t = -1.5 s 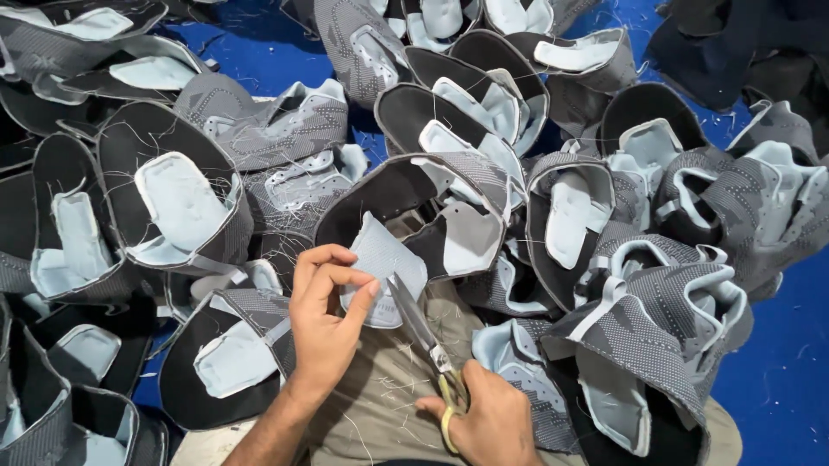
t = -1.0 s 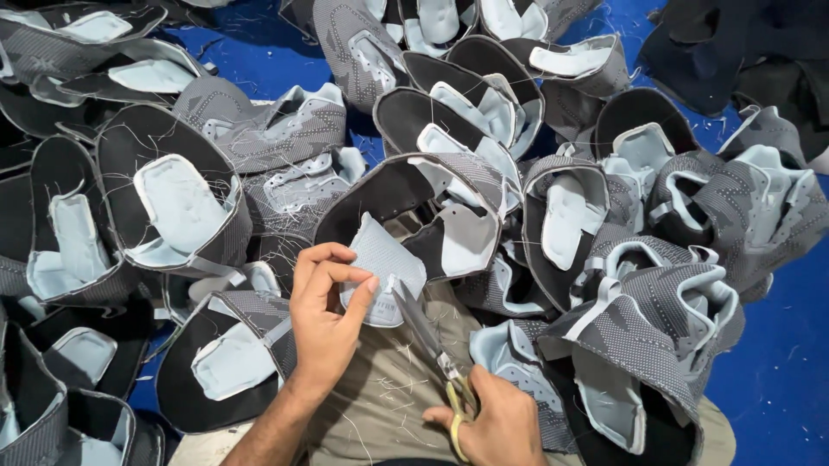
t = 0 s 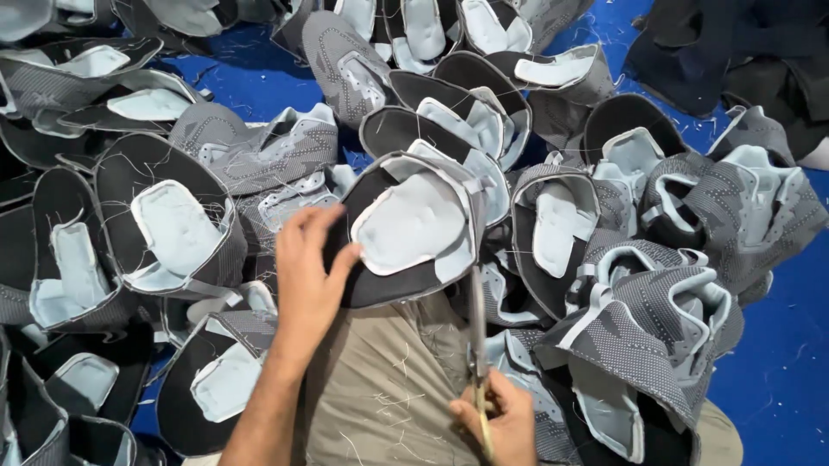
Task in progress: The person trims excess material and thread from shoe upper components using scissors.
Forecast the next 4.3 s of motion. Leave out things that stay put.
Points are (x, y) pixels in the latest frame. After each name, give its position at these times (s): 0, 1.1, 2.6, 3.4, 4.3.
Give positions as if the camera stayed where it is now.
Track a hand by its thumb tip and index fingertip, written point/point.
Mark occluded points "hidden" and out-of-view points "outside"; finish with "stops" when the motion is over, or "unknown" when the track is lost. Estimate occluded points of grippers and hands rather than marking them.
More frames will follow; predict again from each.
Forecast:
scissors with yellow handles: (478, 365) (462, 322) (443, 364) (442, 343) (493, 319)
grey knit shoe upper: (404, 230) (390, 208) (408, 251) (415, 258) (415, 248)
left hand: (350, 242)/(322, 207) (304, 271)/(290, 255) (347, 252)/(347, 244) (349, 256)/(338, 242) (408, 328)/(426, 308)
right hand: (452, 403)/(469, 400) (428, 360)/(467, 348) (463, 408)/(445, 413) (462, 384)/(455, 392) (451, 349)/(463, 333)

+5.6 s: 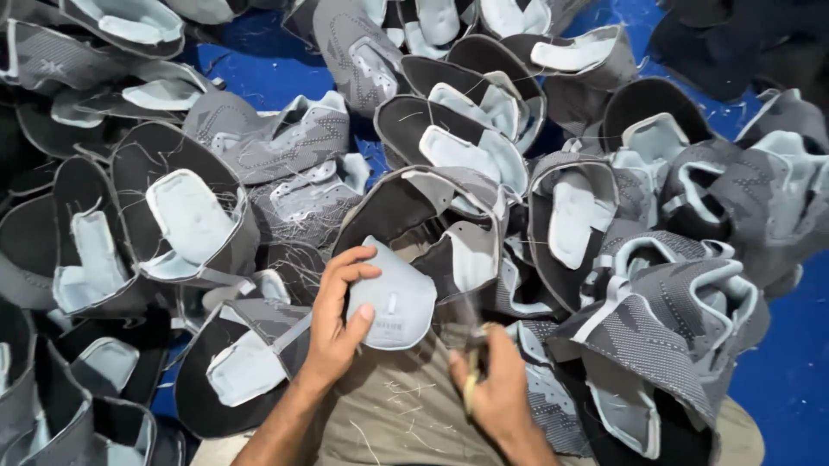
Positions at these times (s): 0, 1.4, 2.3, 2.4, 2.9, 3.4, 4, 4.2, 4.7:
scissors with yellow handles: (473, 347) (509, 335) (506, 341) (484, 331) (502, 321) (497, 315) (493, 350) (455, 384) (337, 314)
grey knit shoe upper: (417, 246) (427, 227) (418, 272) (423, 283) hidden hidden hidden hidden hidden
grey knit shoe upper: hidden hidden hidden hidden (512, 226) (456, 227) (181, 159) (219, 217) (265, 167)
grey shoe upper with black lining: (451, 145) (451, 145) (451, 145) (451, 145) (451, 145) (458, 184) (397, 222) (445, 131) (445, 131)
grey shoe upper with black lining: (460, 97) (460, 97) (460, 97) (460, 97) (460, 97) (468, 121) (371, 60) (288, 131) (288, 131)
grey shoe upper with black lining: (503, 78) (503, 78) (503, 78) (503, 78) (503, 78) (503, 78) (426, 111) (421, 113) (407, 121)
left hand: (371, 308)/(373, 274) (476, 266)/(437, 204) (356, 272)/(365, 267) (370, 286)/(381, 281) (356, 196)/(310, 154) (413, 193)/(414, 191) (257, 283)/(226, 255) (259, 279)/(244, 265) (269, 304)/(247, 306)
right hand: (454, 353)/(476, 334) (480, 356)/(486, 359) (467, 376)/(501, 353) (464, 344)/(484, 341) (478, 339)/(482, 349) (473, 334)/(476, 343) (467, 361)/(475, 364) (427, 397)/(446, 394) (340, 348)/(343, 370)

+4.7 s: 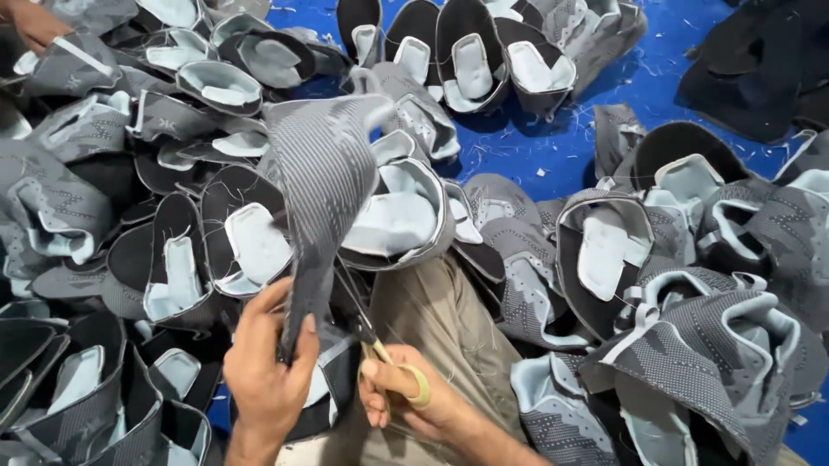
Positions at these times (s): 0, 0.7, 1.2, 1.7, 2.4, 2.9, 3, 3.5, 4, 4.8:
scissors with yellow handles: (368, 334) (393, 316) (543, 368) (490, 380) (493, 390) (485, 394) (496, 390) (499, 384) (474, 371) (455, 352)
grey knit shoe upper: (317, 201) (260, 251) (430, 242) (444, 262) (451, 262) (453, 264) (455, 261) (448, 261) (457, 254) (450, 262)
grey shoe upper with black lining: (427, 165) (397, 175) stops
left hand: (311, 315)/(294, 315) (258, 327)/(227, 305) (368, 292)/(353, 270) (426, 317)/(414, 278) (430, 307)/(423, 291) (417, 297)/(410, 295) (421, 304)/(416, 295) (430, 314)/(439, 303) (423, 285)/(419, 286) (400, 279)/(398, 276)
right hand: (370, 364)/(371, 388) (379, 354)/(387, 358) (512, 392)/(516, 398) (482, 412)/(486, 423) (528, 427)/(491, 435) (518, 428)/(492, 447) (524, 421)/(500, 443) (522, 416)/(503, 439) (511, 400)/(485, 424) (490, 378)/(464, 399)

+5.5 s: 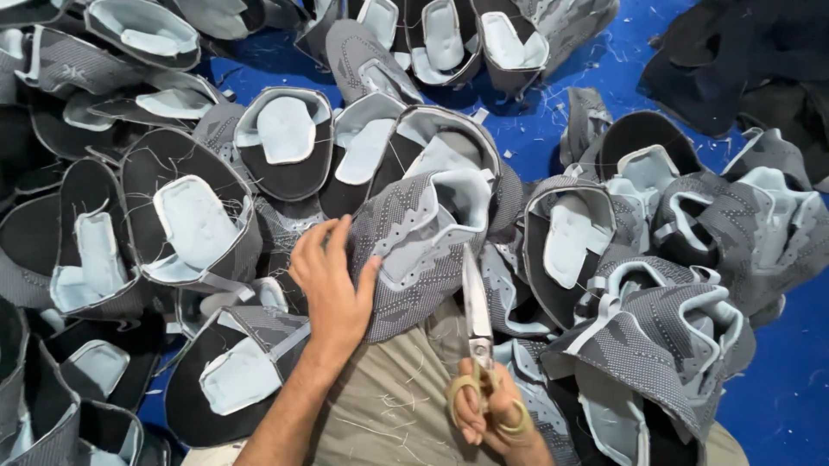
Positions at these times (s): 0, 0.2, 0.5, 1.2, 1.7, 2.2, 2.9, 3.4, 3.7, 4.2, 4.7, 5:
scissors with yellow handles: (481, 348) (470, 333) (459, 327) (486, 326) (496, 328) (487, 337) (456, 378) (441, 382) (433, 365) (427, 349) (429, 368) (458, 387)
grey knit shoe upper: (412, 249) (409, 245) (410, 250) (413, 249) (414, 250) (416, 273) (417, 266) (414, 264) (413, 262) (413, 259) (414, 265) (410, 267)
left hand: (372, 259)/(342, 221) (413, 244)/(401, 212) (416, 217)/(408, 215) (410, 212)/(405, 203) (395, 209)/(394, 206) (372, 298)/(346, 273) (380, 311)/(369, 272) (388, 277)/(382, 277) (379, 269)/(372, 271) (357, 263)/(354, 267) (443, 276)/(459, 248) (441, 259)/(441, 254)
right hand: (507, 397)/(470, 390) (500, 375)/(465, 385) (492, 358)/(459, 378) (531, 366)/(479, 373) (504, 372)/(478, 368) (462, 356)/(463, 355) (482, 420)/(457, 433) (475, 417)/(450, 441) (461, 393)/(442, 419) (455, 375)/(438, 402) (448, 399)/(441, 431) (478, 420)/(468, 447)

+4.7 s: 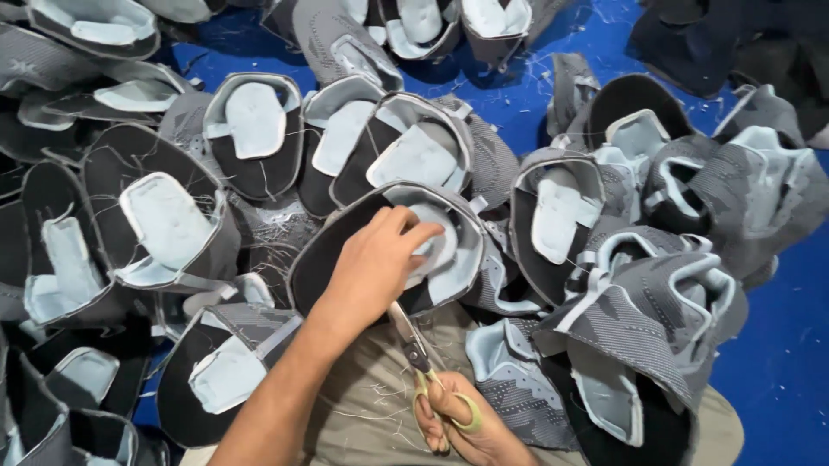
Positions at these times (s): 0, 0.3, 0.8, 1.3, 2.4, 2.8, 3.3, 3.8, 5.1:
scissors with yellow handles: (416, 355) (447, 372) (443, 322) (449, 328) (432, 365) (431, 374) (433, 370) (438, 369) (440, 340)
grey knit shoe upper: (391, 252) (390, 254) (393, 255) (395, 255) (402, 239) (398, 238) stops
left hand: (423, 262)/(438, 232) (422, 243)/(421, 239) (409, 234)/(406, 232) (384, 218)/(382, 225) (377, 306)/(369, 263) (389, 293)/(376, 273) (377, 274)/(372, 274) stops
right hand: (436, 385)/(432, 416) (467, 404)/(459, 430) (461, 351)/(451, 381) (460, 363)/(455, 381) (418, 401)/(427, 406) (445, 420)/(437, 425) (478, 408)/(441, 424) (419, 428)/(459, 400) (422, 382)/(469, 370)

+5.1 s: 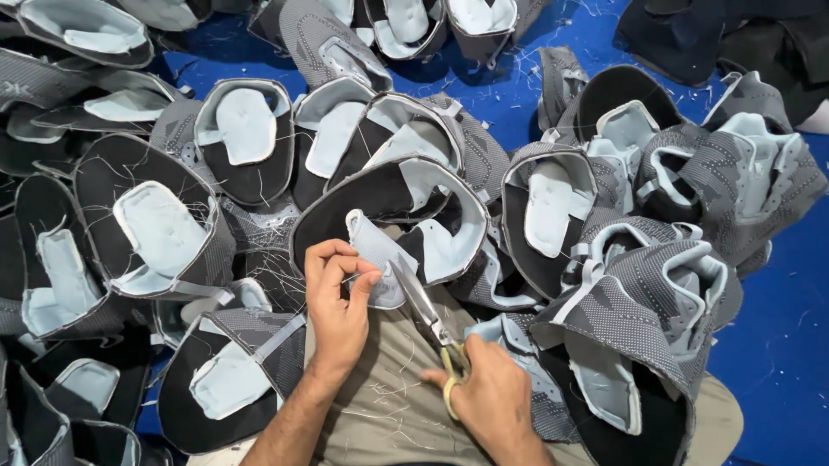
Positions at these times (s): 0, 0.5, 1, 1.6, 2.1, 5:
scissors with yellow handles: (439, 331) (449, 346) (457, 349) (474, 341) (466, 347) (426, 264)
grey knit shoe upper: (391, 232) (392, 232) (393, 232) (395, 248) (379, 255) (115, 192)
left hand: (379, 271)/(368, 271) (379, 271)/(369, 271) (378, 273)/(368, 273) (338, 247)/(327, 227) (354, 309)/(343, 286) (41, 379)/outside
right hand: (422, 373)/(469, 360) (427, 392)/(474, 370) (431, 375)/(477, 368) (443, 376)/(479, 365) (469, 395)/(457, 387) (405, 293)/(398, 310)

